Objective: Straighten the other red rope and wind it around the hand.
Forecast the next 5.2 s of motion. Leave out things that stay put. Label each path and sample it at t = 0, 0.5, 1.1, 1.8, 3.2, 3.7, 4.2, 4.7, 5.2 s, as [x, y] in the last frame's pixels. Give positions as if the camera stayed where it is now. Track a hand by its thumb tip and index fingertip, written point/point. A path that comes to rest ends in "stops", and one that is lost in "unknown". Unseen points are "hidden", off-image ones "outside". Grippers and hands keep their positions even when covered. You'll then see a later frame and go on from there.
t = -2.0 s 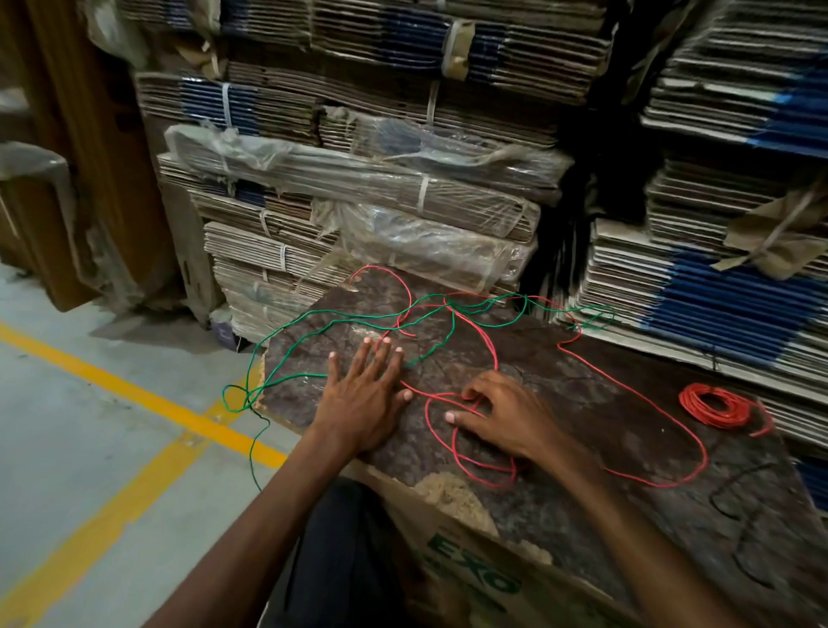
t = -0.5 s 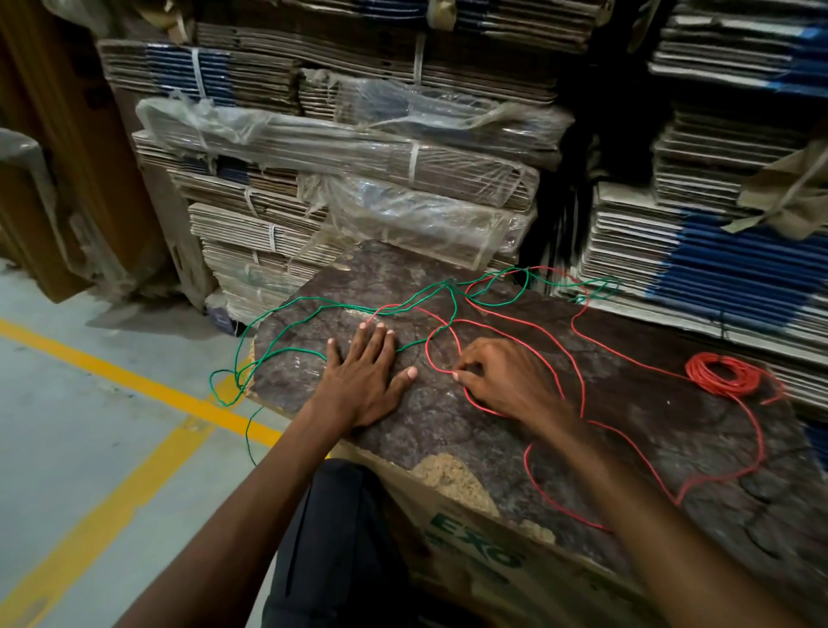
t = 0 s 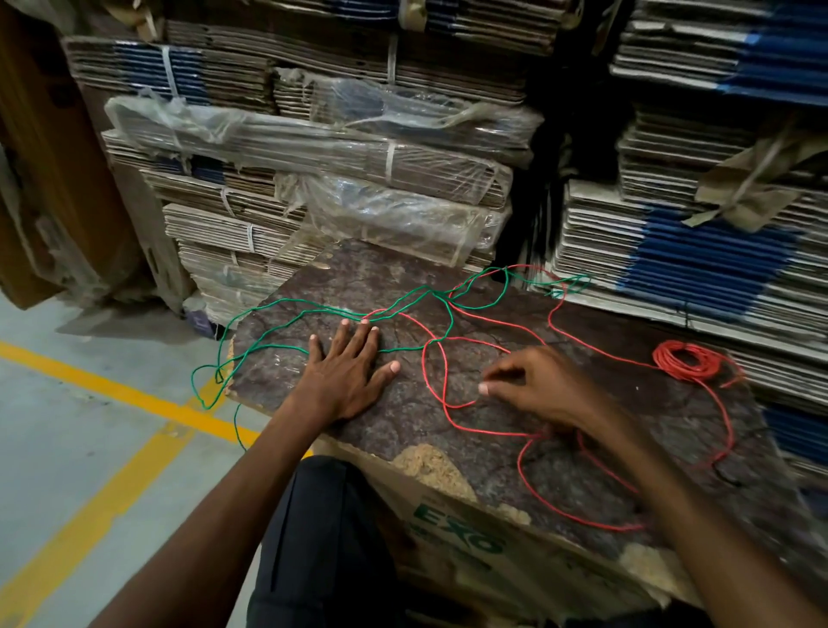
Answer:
long red rope: [524, 435] [534, 414] [552, 385] [554, 373] [518, 432] [597, 418] [586, 421] [572, 461] [577, 430]
left hand: [397, 365]/[375, 325] [400, 368]/[374, 325] [398, 366]/[373, 326] [397, 367]/[373, 327] [469, 347]/[464, 382] [387, 283]/[408, 299] [413, 258]/[414, 269] [455, 354]/[433, 372] [457, 367]/[452, 395]
right hand: [480, 389]/[481, 383] [483, 353]/[479, 349] [445, 348]/[453, 345] [551, 394]/[553, 380] [498, 368]/[495, 364] [488, 390]/[471, 384] [477, 423]/[469, 430] [532, 388]/[525, 394] [521, 297]/[518, 290]

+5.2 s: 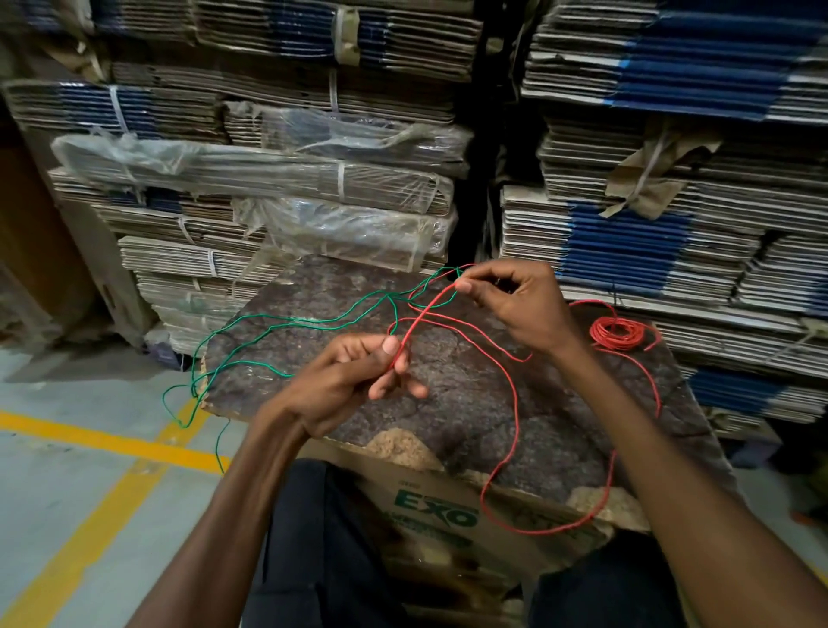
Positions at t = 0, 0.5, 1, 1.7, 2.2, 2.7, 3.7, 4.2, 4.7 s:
long red rope: [511, 386] [517, 418] [491, 358] [507, 372] [499, 363] [479, 393] [507, 367] [503, 355] [459, 333]
left hand: [405, 342]/[405, 368] [366, 281]/[372, 290] [383, 251]/[399, 268] [398, 343]/[384, 374] [375, 363]/[370, 393] [331, 257]/[340, 266] [400, 314]/[381, 344] [349, 306]/[357, 337] [324, 223]/[330, 232]
right hand: [459, 285]/[456, 279] [429, 334]/[424, 344] [434, 385]/[438, 403] [527, 329]/[491, 313] [493, 277]/[489, 274] [432, 339]/[429, 344] [485, 269]/[482, 274] [462, 290]/[468, 286] [433, 362]/[433, 366]

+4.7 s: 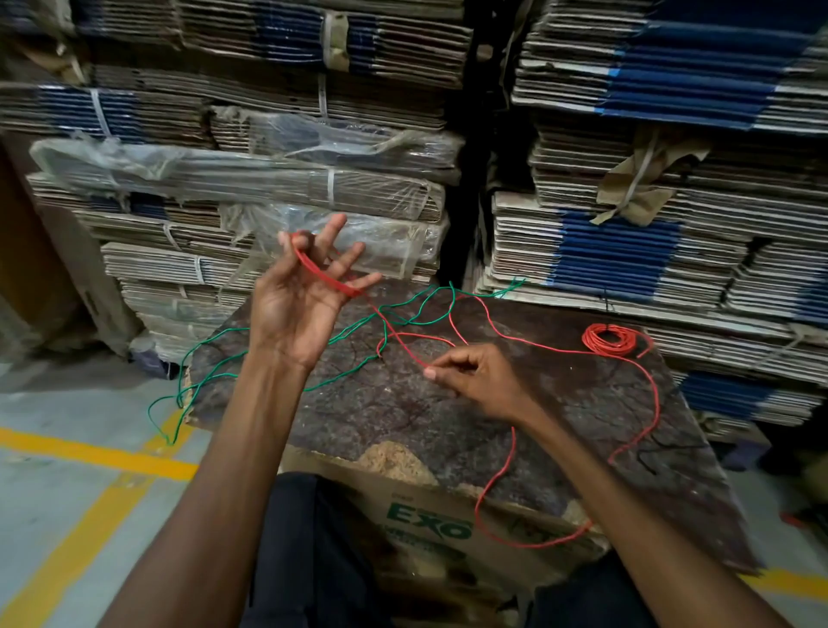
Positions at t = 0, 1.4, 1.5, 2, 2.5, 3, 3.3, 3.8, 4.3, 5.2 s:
long red rope: [452, 344] [487, 395] [492, 422] [483, 389] [491, 396] [484, 388] [483, 390] [476, 386] [475, 383] [423, 356]
left hand: [311, 233]/[317, 243] [360, 306]/[366, 337] [356, 283]/[365, 315] [377, 259]/[404, 282] [406, 330]/[388, 360] [405, 342]/[399, 377] [359, 289]/[377, 315] [319, 236]/[340, 254] [395, 323]/[386, 350] [325, 268]/[337, 280]
right hand: [425, 373]/[425, 378] [439, 311]/[434, 315] [436, 333]/[428, 339] [435, 416]/[431, 415] [509, 335]/[499, 343] [468, 289]/[483, 291] [455, 317]/[457, 319] [440, 421]/[441, 431] [487, 321]/[475, 322] [443, 352]/[434, 361]

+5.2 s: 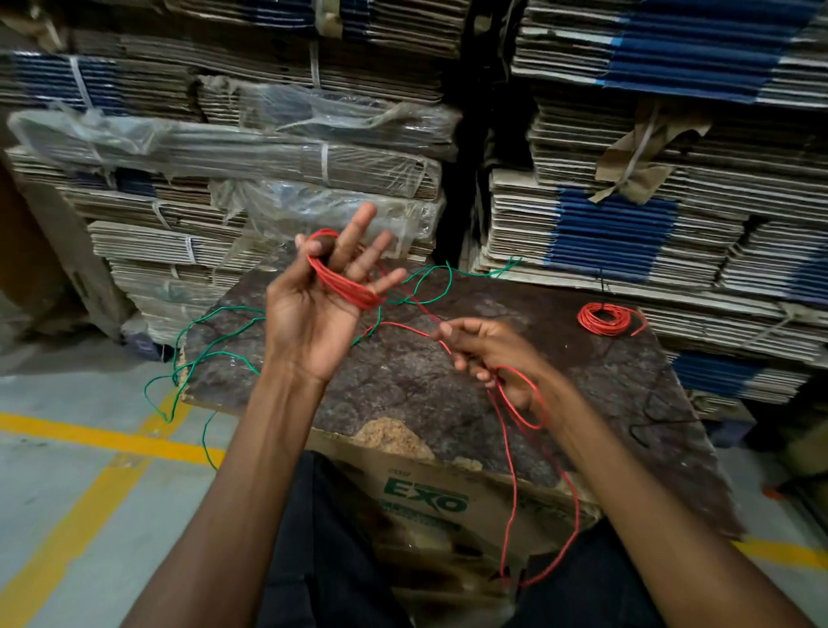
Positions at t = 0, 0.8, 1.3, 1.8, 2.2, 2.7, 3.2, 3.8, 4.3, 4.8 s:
long red rope: [420, 331] [424, 334] [403, 332] [376, 332] [329, 321] [371, 321] [384, 294] [380, 302] [326, 308] [341, 334]
left hand: [321, 241]/[334, 252] [347, 281]/[342, 302] [358, 317]/[341, 345] [353, 322]/[349, 363] [292, 260]/[319, 273] [289, 210]/[312, 233] [397, 294]/[378, 323] [355, 290]/[360, 331] [290, 281]/[297, 300] [316, 299]/[321, 313]
right hand: [440, 328]/[431, 337] [482, 318]/[470, 328] [513, 232]/[509, 239] [456, 227]/[459, 236] [419, 312]/[427, 325] [425, 361]/[423, 360] [494, 285]/[493, 274] [487, 268]/[492, 255] [527, 278]/[528, 261] [493, 322]/[477, 289]

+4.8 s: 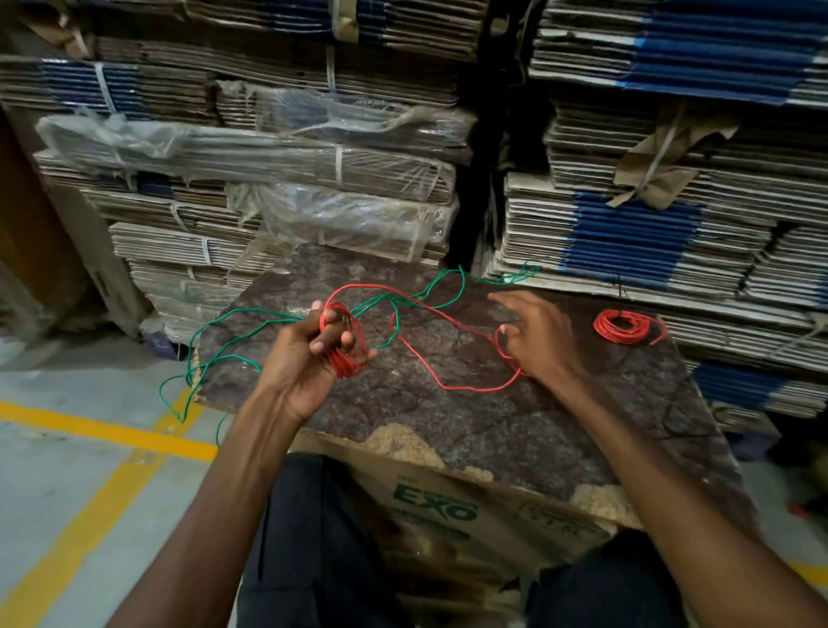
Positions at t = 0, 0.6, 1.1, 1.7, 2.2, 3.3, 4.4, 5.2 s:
long red rope: [352, 339] [375, 316] [360, 258] [394, 236] [415, 238] [410, 287] [440, 268] [425, 266]
left hand: [328, 303]/[333, 318] [338, 272]/[344, 294] [315, 200]/[335, 211] [400, 224]/[416, 227] [425, 241]/[421, 261] [409, 258]/[406, 302] [433, 244]/[437, 286] [408, 233]/[431, 272]
right hand: [506, 329]/[490, 295] [444, 334]/[437, 343] [453, 404]/[436, 375] [511, 331]/[499, 303] [509, 393]/[515, 385] [570, 392]/[574, 389] [614, 306]/[590, 281] [464, 425]/[509, 333]

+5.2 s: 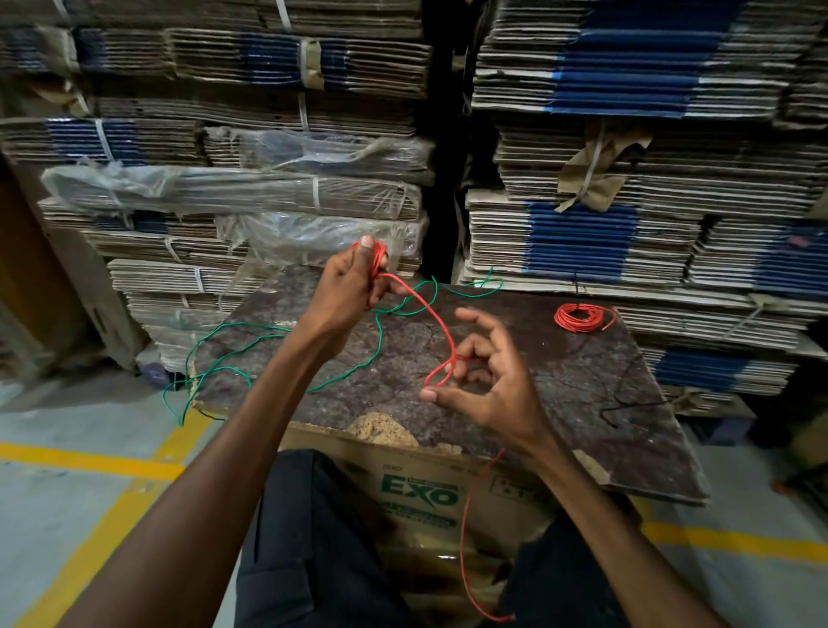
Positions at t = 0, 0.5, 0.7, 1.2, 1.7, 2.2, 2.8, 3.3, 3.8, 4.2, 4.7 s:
long red rope: [380, 264] [368, 265] [371, 265] [365, 268] [359, 269] [369, 291] [362, 310] [351, 282] [358, 265] [388, 299] [388, 307]
left hand: [366, 239]/[387, 269] [353, 240]/[375, 268] [356, 241]/[380, 270] [348, 246]/[369, 276] [344, 247]/[365, 273] [361, 272]/[373, 303] [336, 280]/[350, 309] [322, 236]/[338, 246] [377, 268]/[390, 290] [413, 304]/[401, 339] [374, 283]/[387, 318]
right hand: [421, 393]/[455, 315] [475, 351]/[476, 353] [487, 342]/[483, 344] [506, 350]/[488, 359] [516, 365]/[501, 375] [554, 328]/[533, 328] [465, 252]/[469, 255] [414, 359]/[419, 369] [477, 384]/[474, 391] [508, 270]/[507, 261] [487, 283]/[483, 279]

